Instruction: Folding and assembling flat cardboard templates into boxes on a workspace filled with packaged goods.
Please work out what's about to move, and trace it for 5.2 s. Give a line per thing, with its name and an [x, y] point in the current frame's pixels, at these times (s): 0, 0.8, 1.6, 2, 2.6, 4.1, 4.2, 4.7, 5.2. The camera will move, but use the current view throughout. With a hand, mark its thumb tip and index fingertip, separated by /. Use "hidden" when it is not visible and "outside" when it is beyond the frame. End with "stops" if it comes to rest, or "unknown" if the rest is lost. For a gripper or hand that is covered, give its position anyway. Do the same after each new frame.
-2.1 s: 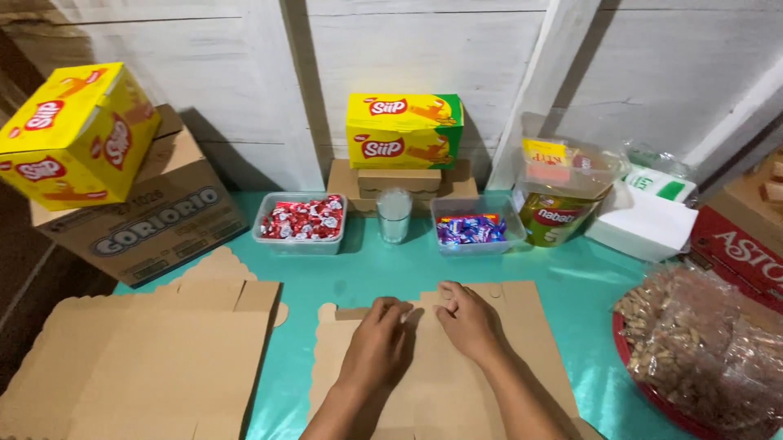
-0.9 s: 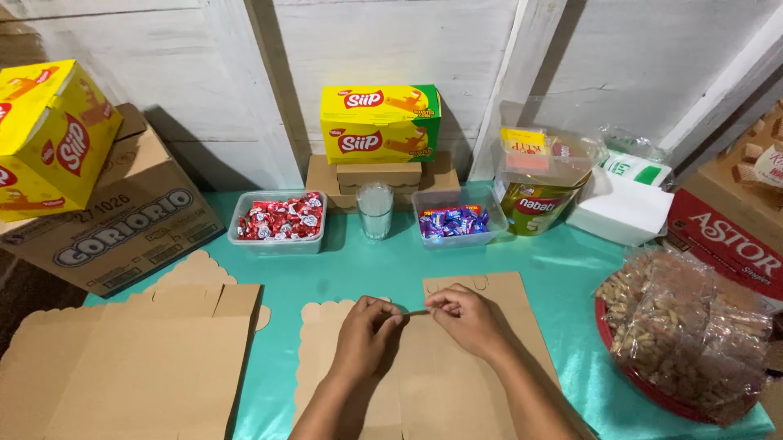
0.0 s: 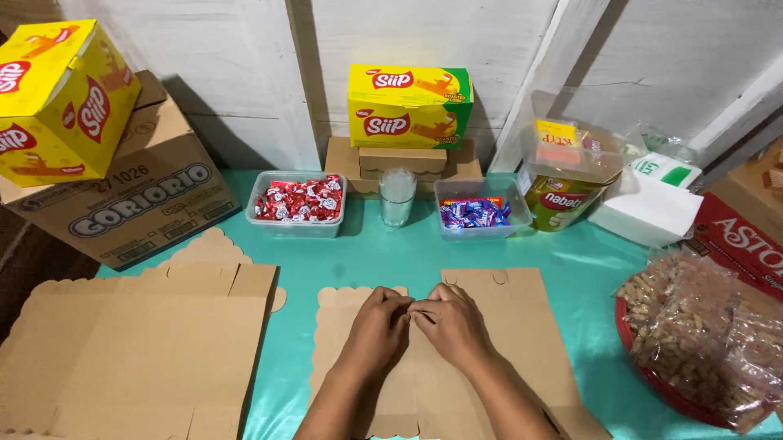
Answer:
brown scalloped cardboard box template: [434, 364] [446, 358] [450, 355] [453, 356] [444, 360] [435, 352] [433, 351] [423, 345] [419, 346]
left hand: [403, 314]/[416, 303] [414, 294]/[410, 290] [455, 274]/[452, 270] [460, 284]/[463, 300] [462, 328]/[461, 308] [436, 290]/[428, 296] [430, 284]/[422, 265] [492, 296]/[491, 283] [491, 297]/[493, 280]
right hand: [415, 313]/[410, 312] [515, 314]/[506, 298] [509, 308]/[514, 270] [521, 298]/[509, 286] [513, 315]/[507, 312] [529, 291]/[531, 288] [527, 290]/[530, 277] [518, 279]/[516, 272] [517, 273]/[521, 270]

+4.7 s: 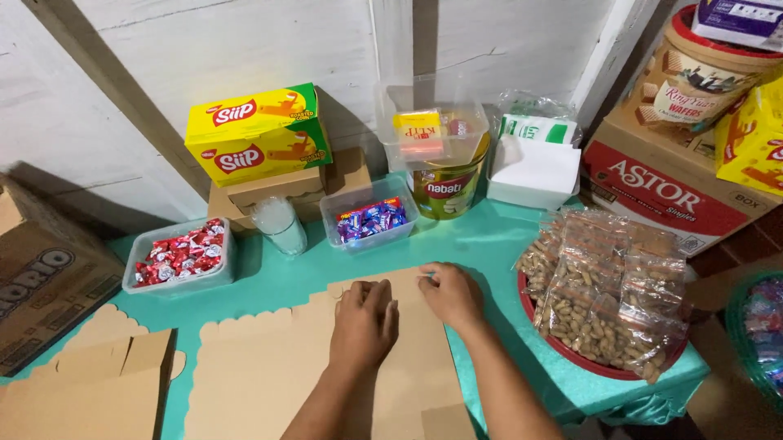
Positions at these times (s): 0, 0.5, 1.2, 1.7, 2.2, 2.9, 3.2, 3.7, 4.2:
brown scalloped cardboard box template: [330, 373] [324, 376] [322, 379] [322, 382] [321, 386] [332, 384] [333, 383] [317, 383] [319, 390]
left hand: [389, 304]/[389, 290] [388, 305]/[390, 287] [404, 323]/[396, 309] [406, 322]/[400, 304] [394, 324]/[394, 308] [399, 304]/[390, 297] [381, 331]/[388, 311] [295, 419]/[270, 399] [279, 378]/[271, 362]
right hand: [420, 277]/[421, 270] [416, 272]/[423, 268] [438, 306]/[442, 304] [412, 306]/[418, 305] [445, 295]/[430, 278] [427, 288]/[425, 283] [425, 295]/[420, 283] [360, 367]/[353, 329] [346, 427]/[360, 359]

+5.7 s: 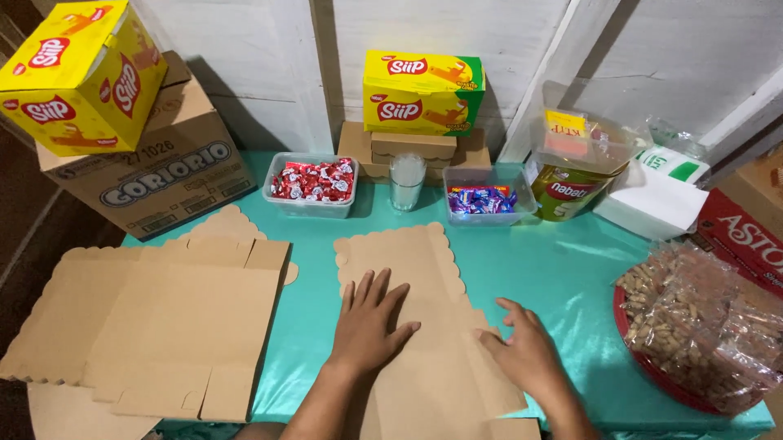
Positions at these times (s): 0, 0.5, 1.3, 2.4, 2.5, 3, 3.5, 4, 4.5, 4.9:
brown scalloped cardboard box template: [422, 354] [430, 348] [482, 366] [473, 356] [474, 355] [474, 357] [474, 356] [477, 356] [467, 355] [465, 354]
left hand: [415, 324]/[406, 290] [408, 314]/[398, 283] [449, 351]/[438, 318] [392, 295]/[388, 260] [392, 293]/[384, 257] [398, 291]/[386, 268] [401, 289]/[398, 263] [388, 300]/[409, 287] [386, 297]/[397, 269] [388, 289]/[383, 251]
right hand: [479, 332]/[497, 303] [495, 340]/[506, 326] [572, 381]/[580, 383] [418, 328]/[415, 317] [417, 328]/[414, 317] [412, 330]/[410, 318] [413, 331]/[411, 318] [413, 330]/[410, 317] [481, 264]/[489, 248] [471, 242]/[473, 248]

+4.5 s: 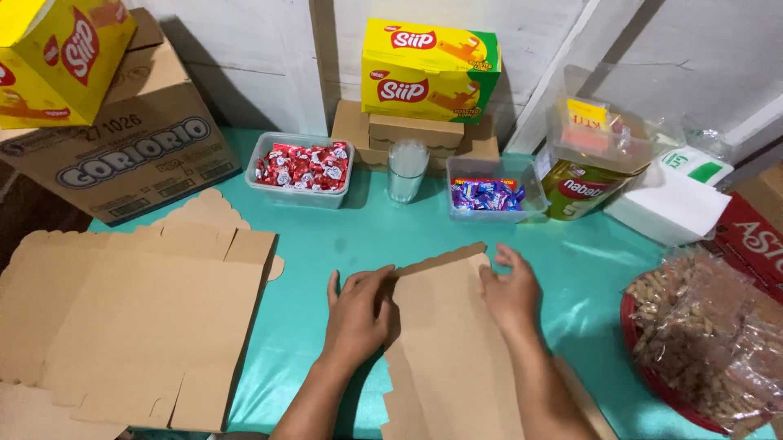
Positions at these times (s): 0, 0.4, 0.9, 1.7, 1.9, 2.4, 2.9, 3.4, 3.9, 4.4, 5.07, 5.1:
brown scalloped cardboard box template: [465, 367] [463, 366] [463, 370] [465, 367] [466, 368] [466, 362] [464, 367] [466, 368] [467, 369] [472, 382] stops
left hand: [381, 302]/[394, 271] [383, 293]/[379, 251] [382, 298]/[385, 257] [380, 296]/[389, 270] [380, 297]/[390, 270] [376, 296]/[392, 272] [375, 297]/[398, 280] [380, 299]/[398, 284] [382, 297]/[403, 277] [401, 301]/[400, 285] [411, 303]/[410, 310] [411, 303]/[411, 309]
right hand: [484, 268]/[493, 250] [475, 243]/[476, 249] [470, 263]/[472, 259] [483, 260]/[485, 250] [487, 262]/[471, 253] [485, 252]/[479, 241] [472, 260]/[471, 246] [479, 271]/[475, 253] [411, 308]/[416, 289] [434, 304]/[430, 298] [430, 306]/[430, 310] [429, 307]/[429, 311]

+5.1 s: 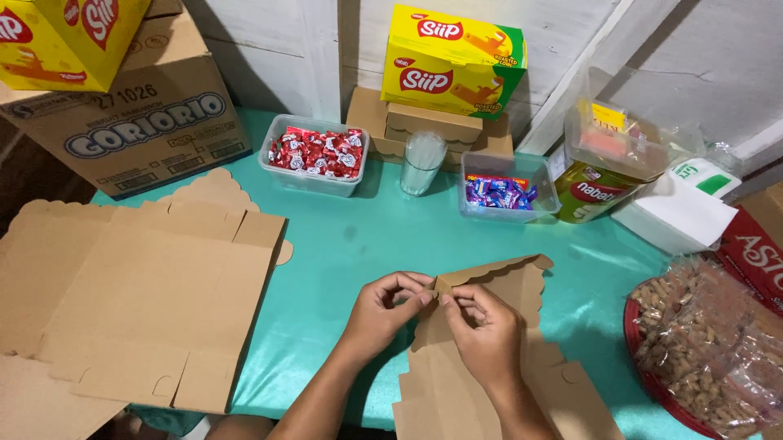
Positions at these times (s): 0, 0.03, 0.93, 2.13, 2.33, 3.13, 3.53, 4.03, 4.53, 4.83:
left hand: [428, 294]/[427, 300] [428, 293]/[427, 299] [428, 297]/[429, 301] [431, 301]/[432, 305] [432, 302]/[432, 306] [437, 304]/[435, 308] [439, 310]/[434, 309] [435, 306]/[438, 308] stops
right hand: [447, 298]/[446, 301] [446, 298]/[446, 302] [442, 306]/[443, 303] [444, 312]/[448, 310] [444, 313]/[447, 312] [456, 304]/[454, 304] [449, 307]/[448, 311] [451, 306]/[446, 311] [449, 301]/[454, 316] [446, 301]/[450, 319]

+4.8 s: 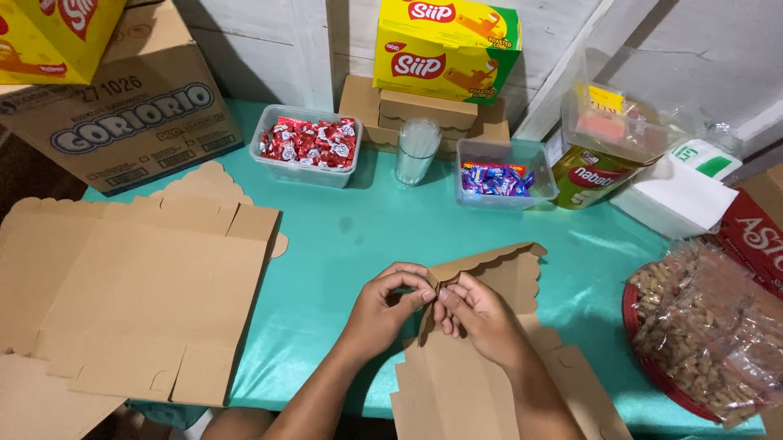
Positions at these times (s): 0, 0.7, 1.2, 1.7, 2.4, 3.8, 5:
brown scalloped cardboard box template: [480, 367] [487, 364] [498, 354] [479, 356] [482, 357] [470, 371] [467, 372]
left hand: [429, 292]/[432, 296] [405, 282]/[403, 284] [392, 271]/[396, 275] [391, 267]/[400, 280] [375, 277]/[395, 285] [414, 324]/[424, 321] [415, 324]/[423, 324]
right hand: [443, 290]/[446, 308] [532, 277]/[568, 254] [523, 270]/[514, 252] [494, 315]/[466, 275] [461, 320]/[434, 280] [432, 321]/[427, 310] [434, 322]/[425, 314]

